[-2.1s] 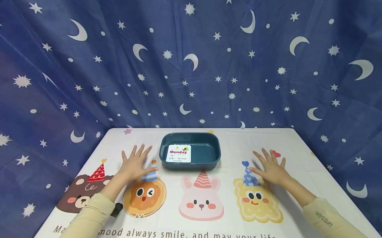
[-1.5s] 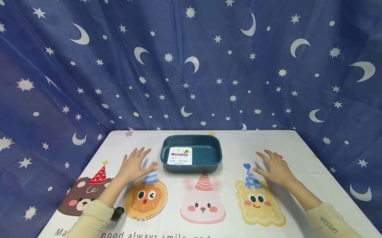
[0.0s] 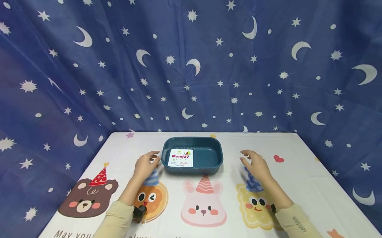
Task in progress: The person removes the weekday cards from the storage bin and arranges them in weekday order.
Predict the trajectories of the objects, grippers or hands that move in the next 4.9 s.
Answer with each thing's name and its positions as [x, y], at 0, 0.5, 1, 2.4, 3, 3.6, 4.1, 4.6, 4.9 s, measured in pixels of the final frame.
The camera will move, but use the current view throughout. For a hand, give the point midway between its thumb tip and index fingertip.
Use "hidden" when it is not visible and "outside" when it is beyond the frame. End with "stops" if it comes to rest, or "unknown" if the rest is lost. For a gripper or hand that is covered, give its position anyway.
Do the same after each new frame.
white Monday card: [181, 158] [181, 158] [181, 158] [179, 157] [178, 156] [179, 155] [181, 153] [188, 150] [197, 153]
right hand: [240, 155] [219, 155] [200, 155] [193, 153] [187, 154] [187, 151] [192, 150] [199, 145] [209, 147]

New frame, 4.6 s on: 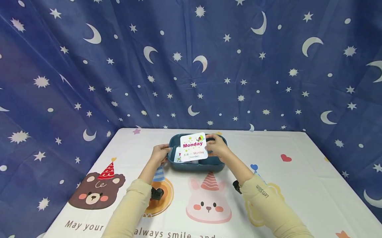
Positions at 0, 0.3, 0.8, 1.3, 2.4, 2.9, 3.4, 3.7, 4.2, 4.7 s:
white Monday card: [193, 147] [203, 150] [220, 167] [236, 168] [245, 146] [240, 144] stops
right hand: [205, 142] [215, 145] [232, 160] [247, 164] [255, 145] [247, 142] [244, 145] [242, 147] [243, 145] [247, 140]

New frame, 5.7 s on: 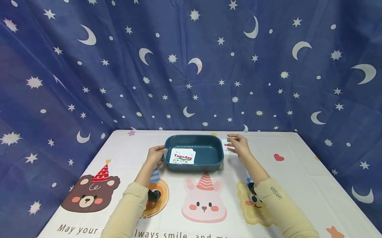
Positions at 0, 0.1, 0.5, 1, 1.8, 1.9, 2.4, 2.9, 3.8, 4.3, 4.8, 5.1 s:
white Tuesday card: [183, 156] [183, 156] [183, 156] [183, 156] [182, 156] [181, 157] [179, 156] [180, 154] [181, 150] [181, 143] [184, 141] [189, 141]
right hand: [228, 137] [224, 138] [211, 140] [199, 149] [195, 154] [193, 154] [191, 154] [189, 151] [190, 145] [190, 140] [195, 136] [200, 135]

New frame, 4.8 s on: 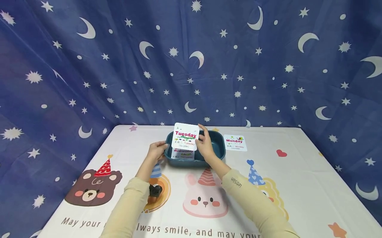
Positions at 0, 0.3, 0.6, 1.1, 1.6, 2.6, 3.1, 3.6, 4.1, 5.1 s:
white Tuesday card: [186, 137] [190, 136] [196, 138] [210, 146] [221, 149] [250, 145] [257, 144] stops
right hand: [197, 132] [201, 131] [207, 132] [221, 138] [232, 141] [261, 142] [267, 144] [269, 142] [267, 142] [264, 148]

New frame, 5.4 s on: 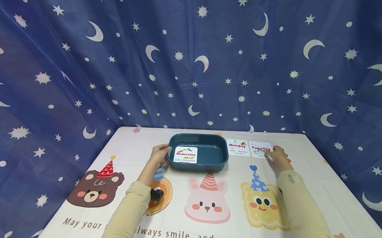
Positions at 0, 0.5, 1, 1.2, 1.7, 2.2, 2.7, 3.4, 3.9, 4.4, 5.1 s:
right hand: [270, 151] [270, 147] [271, 146] [266, 144] [239, 141] [218, 142] [205, 144] [202, 148] [199, 152] unknown

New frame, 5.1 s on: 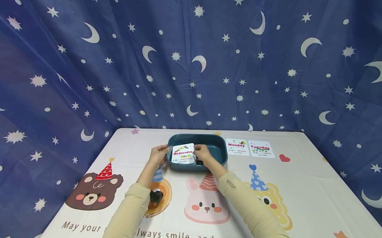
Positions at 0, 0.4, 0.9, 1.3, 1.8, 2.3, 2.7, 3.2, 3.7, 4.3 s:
white Wednesday card: [183, 153] [182, 152] [184, 147] [184, 143] [185, 139] [188, 144] [194, 149] [210, 155] [229, 161] [251, 169]
right hand: [191, 148] [190, 147] [192, 145] [193, 141] [195, 137] [197, 139] [202, 142] [217, 151] [236, 158] [260, 165]

